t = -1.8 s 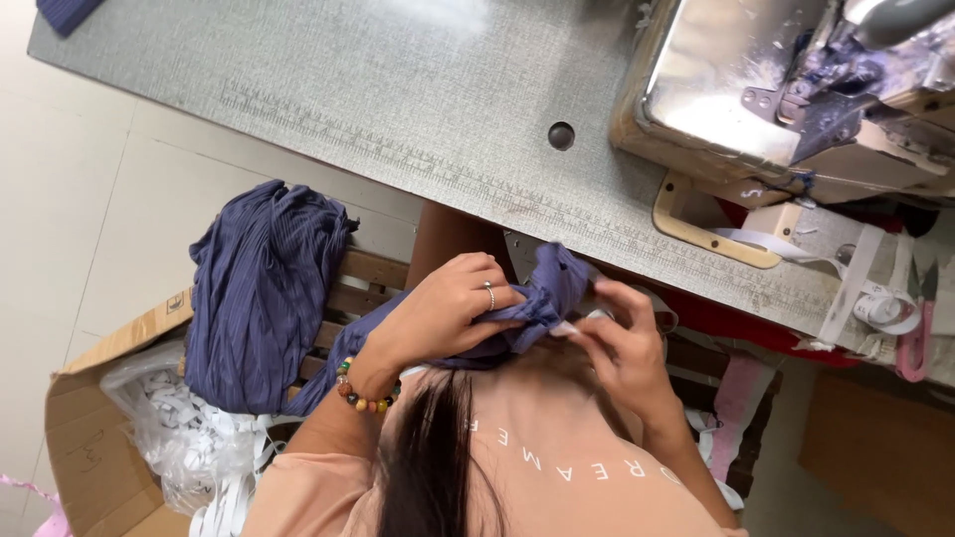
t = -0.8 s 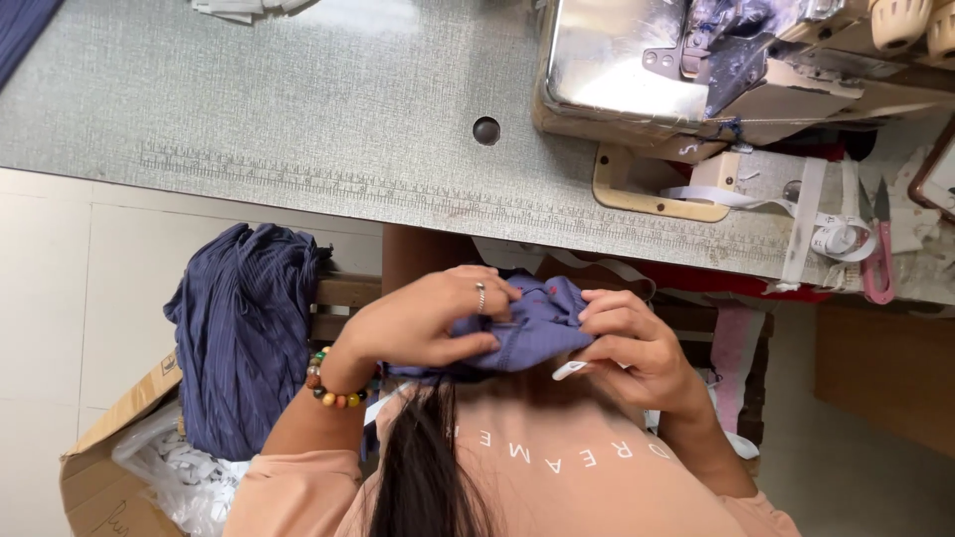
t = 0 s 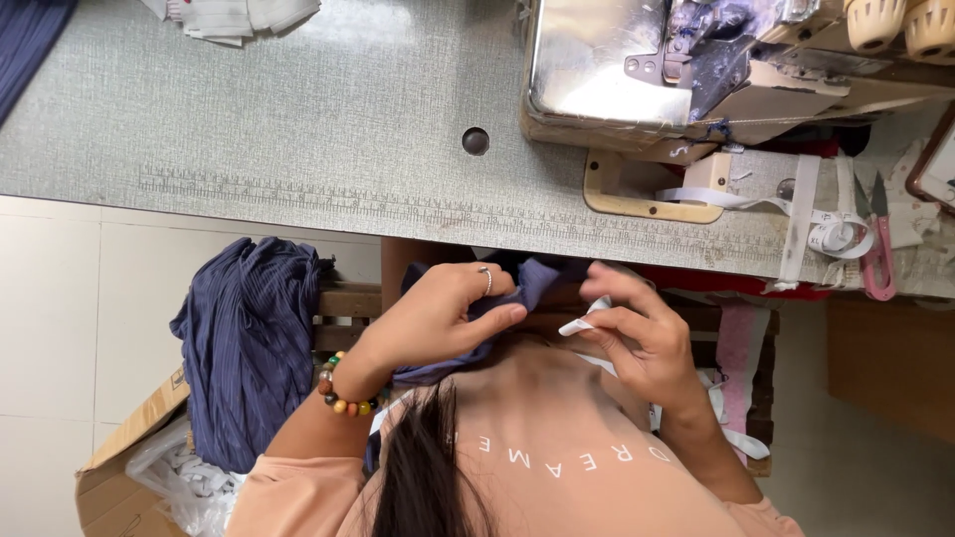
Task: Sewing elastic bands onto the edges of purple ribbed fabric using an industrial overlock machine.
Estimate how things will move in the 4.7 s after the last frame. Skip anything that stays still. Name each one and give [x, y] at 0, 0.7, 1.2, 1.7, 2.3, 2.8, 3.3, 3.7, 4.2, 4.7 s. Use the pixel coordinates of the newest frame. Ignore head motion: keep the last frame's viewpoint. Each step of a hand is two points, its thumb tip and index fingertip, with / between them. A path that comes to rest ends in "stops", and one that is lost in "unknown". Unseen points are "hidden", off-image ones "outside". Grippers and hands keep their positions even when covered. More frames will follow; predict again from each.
purple ribbed garment: [500, 306] [398, 320] [388, 331] [389, 332] [398, 322] [508, 299] [551, 210] [553, 208] [556, 205] [557, 184]
white elastic band loop: [582, 319] [543, 303] [533, 306] [543, 313] [524, 297] [565, 250] [621, 149] [607, 127] [604, 129] [614, 131]
left hand: [521, 309]/[507, 313] [521, 299]/[530, 289] [519, 294]/[527, 272] [520, 306]/[528, 295] [524, 301]/[522, 276] [548, 230]/[557, 228] [626, 20]/[613, 29] outside outside [507, 231]/[450, 163]
right hand: [580, 327]/[580, 325] [553, 308]/[540, 302] [544, 321]/[531, 292] [535, 322]/[544, 302] [535, 295]/[531, 291] [603, 232]/[596, 228] [670, 98]/[684, 99] [679, 81]/[704, 87] [675, 81]/[707, 84] [758, 116]/[787, 111]

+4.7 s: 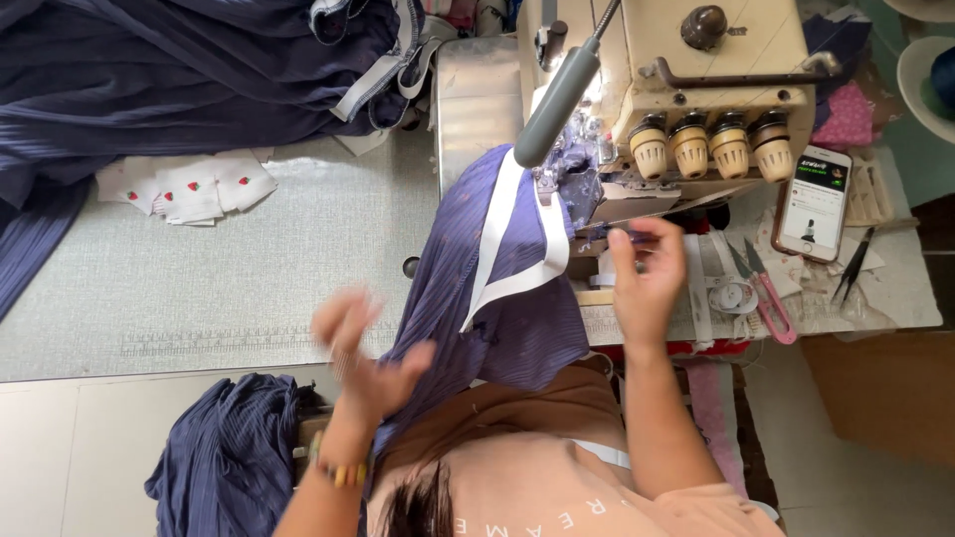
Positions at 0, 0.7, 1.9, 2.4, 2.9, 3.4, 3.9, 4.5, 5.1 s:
purple ribbed garment: [470, 306] [331, 362] [353, 257] [360, 286] [361, 270] [357, 257] [353, 323] [314, 349] [352, 300]
white elastic band loop: [515, 254] [533, 257] [516, 234] [535, 253] [535, 254] [531, 253] [467, 386] [419, 409] [545, 286]
left hand: [437, 350]/[378, 306] [74, 271]/outside [466, 340]/[467, 329] [513, 426]/[485, 418] [545, 375]/[560, 339] [530, 354]/[518, 338] outside outside [524, 276]/[538, 271]
right hand: [616, 229]/[636, 222] [533, 350]/[513, 343] [505, 316]/[495, 310] [563, 344]/[548, 313] [548, 369]/[542, 368] [546, 360]/[540, 347] [495, 388]/[511, 382] [483, 329]/[472, 322] [544, 374]/[536, 380]

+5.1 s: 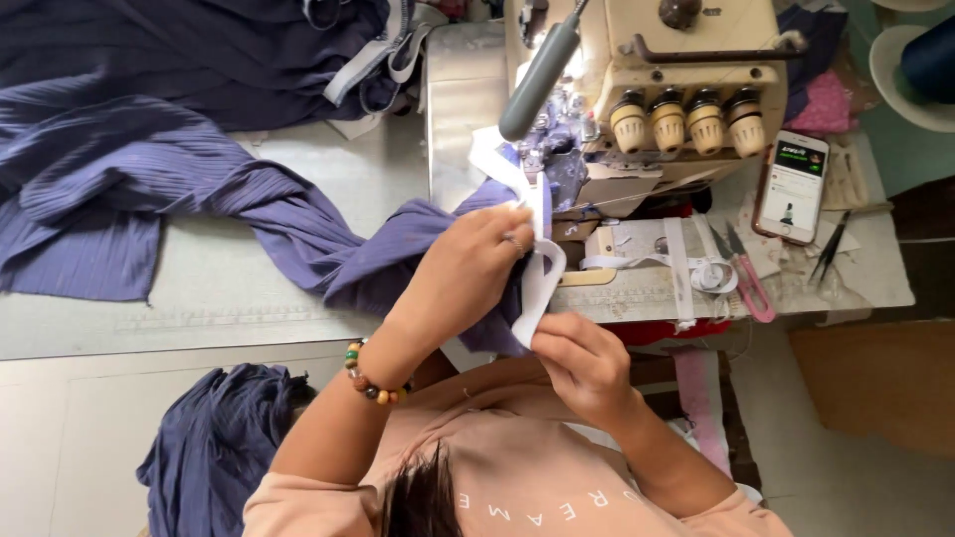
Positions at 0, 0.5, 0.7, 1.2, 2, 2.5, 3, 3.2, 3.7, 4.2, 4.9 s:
purple ribbed garment: [351, 265] [352, 246] [335, 216] [299, 172] [328, 260] [361, 257] [374, 267] [375, 281] [367, 250] [346, 220] [336, 223]
white elastic band loop: [537, 254] [539, 242] [534, 220] [513, 143] [497, 283] [525, 289] [537, 338] [541, 342] [543, 301] [535, 247] [519, 208]
left hand: [517, 241]/[531, 236] [497, 223]/[503, 221] [491, 187]/[500, 177] [450, 101]/[472, 89] [455, 415]/[450, 401] [506, 393]/[491, 376] [465, 327]/[479, 331] [463, 345]/[479, 348] [478, 288]/[495, 293] [469, 214]/[482, 217] [526, 268]/[506, 182]
right hand: [536, 339]/[528, 344] [561, 344]/[555, 349] [555, 298]/[549, 305] [539, 201]/[542, 200] [469, 408]/[459, 386] [537, 378]/[515, 386] [575, 523]/[553, 490] [587, 505]/[569, 501] [581, 417]/[555, 418] [568, 330]/[546, 335] [544, 220]/[538, 199]

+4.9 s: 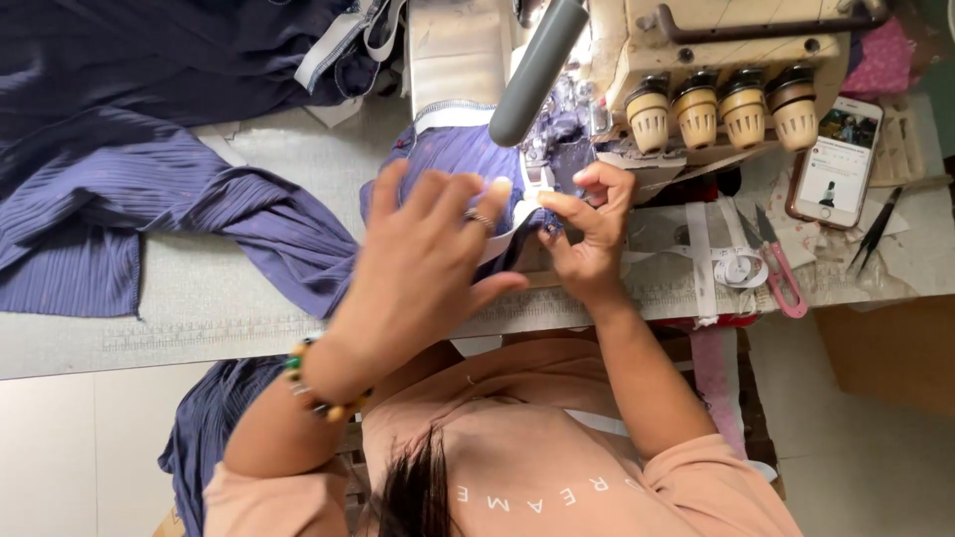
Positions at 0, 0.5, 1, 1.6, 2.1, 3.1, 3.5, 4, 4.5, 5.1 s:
purple ribbed garment: [306, 246] [319, 264] [326, 266] [316, 260] [317, 258] [543, 301] [459, 361] [327, 211] [305, 248] [324, 273]
white elastic band loop: [515, 216] [531, 199] [532, 200] [532, 188] [533, 185] [478, 262] [490, 334] [453, 327] [388, 301] [391, 293]
left hand: [524, 286]/[498, 191] [525, 249]/[528, 240] [538, 260]/[541, 250] [537, 230]/[543, 223] [520, 219]/[530, 224] [409, 263]/[407, 268] [449, 490]/[449, 482] [322, 452]/[323, 456] [276, 412]/[289, 427] [285, 377]/[297, 371]
right hand: [544, 227]/[538, 200] [541, 241]/[554, 241] [514, 279]/[551, 284] [531, 265]/[521, 266] [525, 279]/[513, 271] [532, 409]/[525, 403] [477, 429]/[458, 349] [177, 240]/[172, 131] [408, 292]/[406, 283] [574, 350]/[568, 348]

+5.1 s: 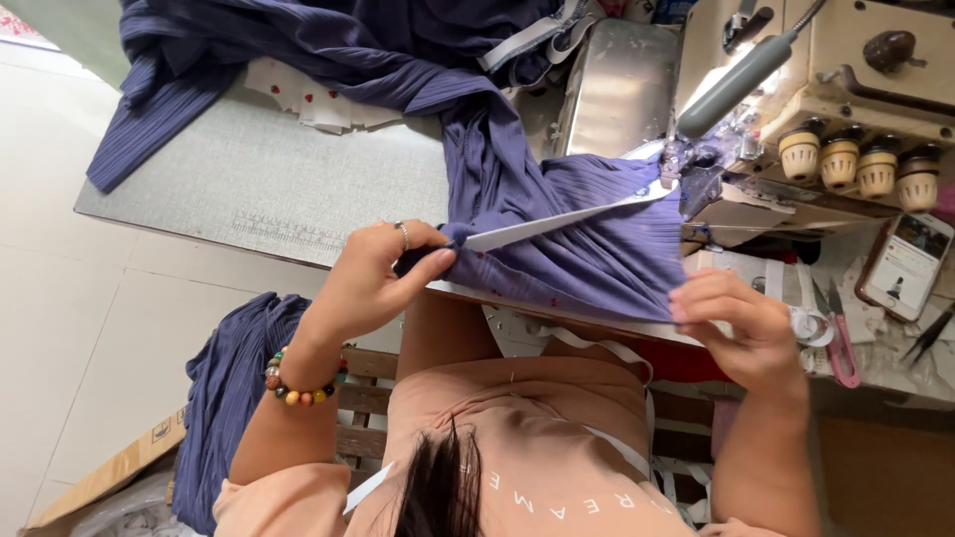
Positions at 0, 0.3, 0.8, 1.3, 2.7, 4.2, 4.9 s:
purple ribbed garment: [500, 194] [502, 225] [528, 209] [533, 166] [533, 194] [536, 164] [521, 124]
white elastic band loop: [560, 221] [564, 306] [621, 287] [663, 281] [680, 215] [682, 266] [675, 191]
left hand: [449, 263]/[450, 266] [399, 475]/[393, 462] [452, 332]/[445, 259] [603, 229]/[629, 226] [567, 387]/[584, 278] [628, 228]/[651, 228] [611, 213]/[656, 170]
right hand: [678, 327]/[677, 321] [625, 287]/[629, 278] [621, 299]/[608, 297] [649, 355]/[643, 358] [601, 325]/[590, 271] [645, 375]/[649, 370] [661, 219]/[657, 214]

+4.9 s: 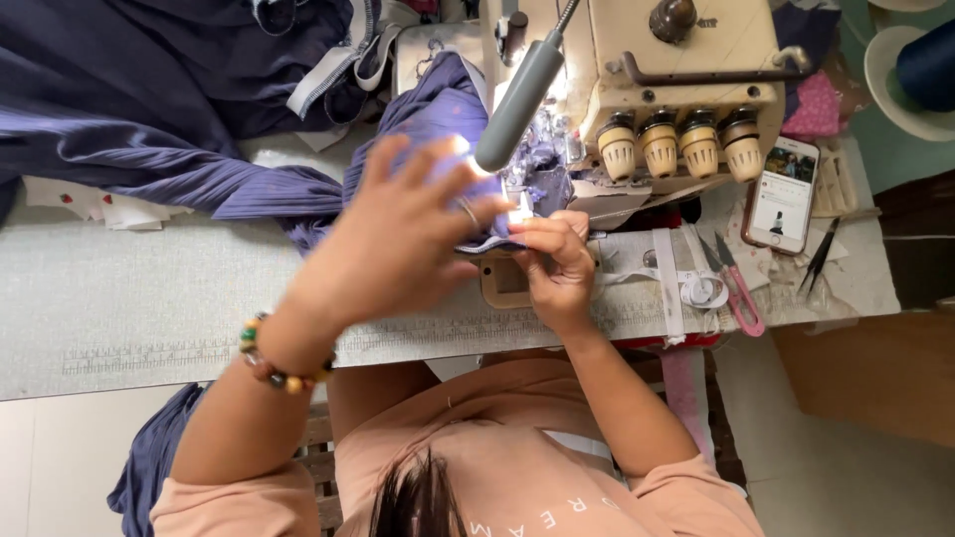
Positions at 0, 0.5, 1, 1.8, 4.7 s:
purple ribbed garment: [321, 194] [350, 215] [307, 186] [323, 297] hidden
white elastic band loop: [515, 216] [518, 236] [453, 78] [517, 277] hidden
left hand: [456, 258]/[483, 205] [496, 289]/[502, 271] [455, 156]/[454, 162] [487, 323]/[472, 267] [344, 298]/[336, 251]
right hand: [512, 247]/[510, 241] [528, 300]/[520, 306] [510, 238]/[517, 221] [610, 262]/[563, 259] [689, 426]/[694, 425]

